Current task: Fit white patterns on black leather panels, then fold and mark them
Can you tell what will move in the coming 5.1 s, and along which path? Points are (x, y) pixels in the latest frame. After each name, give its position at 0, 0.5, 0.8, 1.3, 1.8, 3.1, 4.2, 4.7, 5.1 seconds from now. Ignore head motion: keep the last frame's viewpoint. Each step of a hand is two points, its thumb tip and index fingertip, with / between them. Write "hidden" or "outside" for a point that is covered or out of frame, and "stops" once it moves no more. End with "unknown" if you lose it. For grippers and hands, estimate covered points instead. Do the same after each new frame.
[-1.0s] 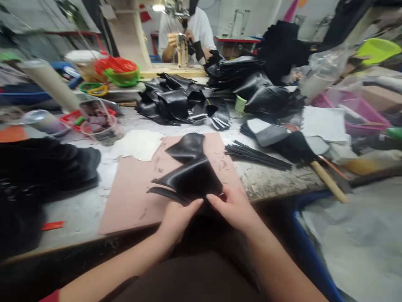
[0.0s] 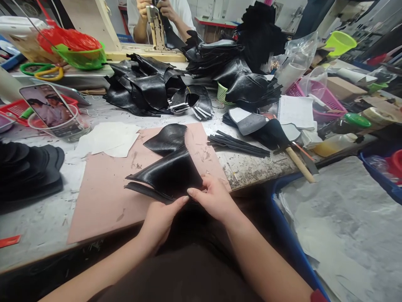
narrow black strip: (154, 195) (153, 195) (154, 200) (156, 210) (186, 199) (168, 196) (169, 195) stops
silver marking pen: (231, 173) (231, 173) (229, 172) (227, 170) (225, 168) (202, 187) stops
left hand: (187, 194)/(185, 185) (186, 195)/(185, 187) (183, 196)/(184, 193) (194, 227)/(197, 210) (191, 221)/(190, 206) (183, 207)/(188, 206) stops
right hand: (190, 189)/(195, 196) (188, 191)/(193, 198) (188, 194)/(189, 203) (201, 183)/(204, 185) (224, 172)/(223, 169) (199, 189)/(195, 196) stops

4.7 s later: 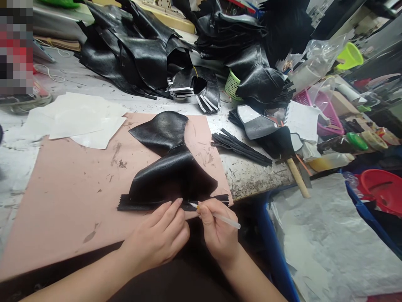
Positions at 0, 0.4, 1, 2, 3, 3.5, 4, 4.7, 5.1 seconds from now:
black leather panel: (172, 164) (172, 164) (172, 164) (172, 164) (184, 180) (166, 227) (172, 208) (158, 257) (160, 264)
narrow black strip: (162, 206) (162, 205) (162, 205) (162, 205) (227, 241) (172, 295) hidden (158, 196) (151, 206)
silver marking pen: (217, 216) (218, 215) (218, 216) (219, 217) hidden hidden hidden (247, 193) (247, 193)
left hand: (181, 229)/(184, 224) (181, 230)/(184, 224) (181, 230)/(184, 224) (182, 231)/(184, 224) (168, 216)/(158, 200) outside/(129, 272) unknown
right hand: (206, 208)/(199, 215) (206, 208)/(199, 214) (206, 209)/(199, 216) (205, 209)/(199, 216) (241, 222)/(246, 222) (176, 276)/(163, 289) (138, 159)/(132, 167) (147, 260)/(144, 267) (151, 263)/(149, 276)

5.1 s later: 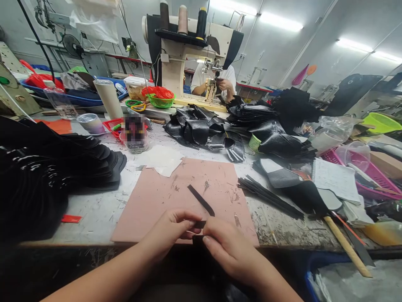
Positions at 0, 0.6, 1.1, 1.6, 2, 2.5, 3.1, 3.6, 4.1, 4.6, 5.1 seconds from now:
black leather panel: (200, 262) (214, 263) (217, 262) (220, 267) (223, 265) (227, 269) (227, 273) (229, 271) (235, 269) (240, 268) (236, 268)
narrow black strip: (206, 206) (209, 206) (210, 207) (209, 207) (216, 211) (221, 213) (223, 214) (229, 214) (240, 216) (232, 234) (230, 233)
left hand: (200, 225)/(200, 221) (202, 230)/(207, 223) (204, 231)/(211, 225) (208, 236)/(209, 228) (208, 235)/(207, 224) (212, 241)/(208, 243) (212, 246)/(209, 252) (213, 247)/(214, 254) (220, 249)/(216, 252) (226, 242)/(220, 249) (226, 245)/(219, 246)
right hand: (205, 238)/(203, 247) (210, 231)/(216, 244) (212, 229)/(220, 243) (211, 230)/(219, 244) (220, 236)/(227, 243) (225, 239)/(231, 246) (225, 246)/(226, 250) (227, 242)/(227, 250) (235, 240)/(231, 243) (237, 240)/(243, 251) (234, 239)/(235, 244)

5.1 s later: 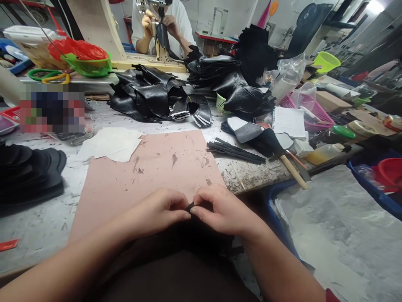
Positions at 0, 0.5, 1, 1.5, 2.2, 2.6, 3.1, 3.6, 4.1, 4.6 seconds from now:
black leather panel: (201, 232) (201, 225) (199, 234) (199, 232) (194, 228) (194, 228) (194, 227) (197, 228) stops
narrow black strip: (192, 205) (196, 200) (205, 185) (201, 196) (200, 192) (198, 196) (189, 191) (194, 195) stops
left hand: (188, 217)/(183, 220) (187, 214)/(193, 210) (193, 211)/(191, 218) (194, 213)/(200, 214) (192, 208)/(192, 210) (190, 210)/(189, 215) (187, 203)/(186, 206) (191, 207)/(190, 209) stops
right hand: (196, 209)/(198, 212) (203, 203)/(207, 210) (202, 213)/(204, 218) (201, 204)/(204, 213) (205, 204)/(205, 207) (202, 203)/(203, 206) (196, 202)/(195, 208) (200, 203)/(207, 207) (201, 207)/(206, 209) (197, 202)/(202, 208)

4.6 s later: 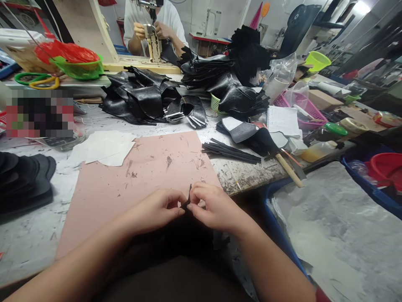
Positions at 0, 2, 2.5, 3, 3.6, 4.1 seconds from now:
black leather panel: (195, 231) (135, 81) stops
narrow black strip: hidden hidden hidden (229, 147) (229, 141) (324, 144)
right hand: (192, 206)/(197, 212) (188, 182)/(178, 180) (221, 148)/(219, 147) (216, 150)/(215, 152) (224, 141)/(222, 139) (324, 131)/(328, 131)

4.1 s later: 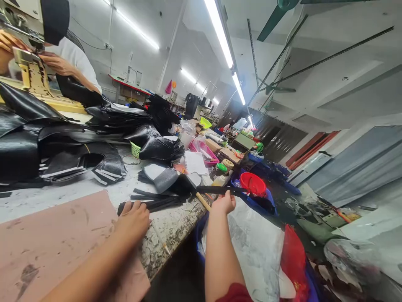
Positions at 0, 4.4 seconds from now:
left hand: (149, 217)/(149, 219) outside
right hand: (220, 182)/(222, 180) outside

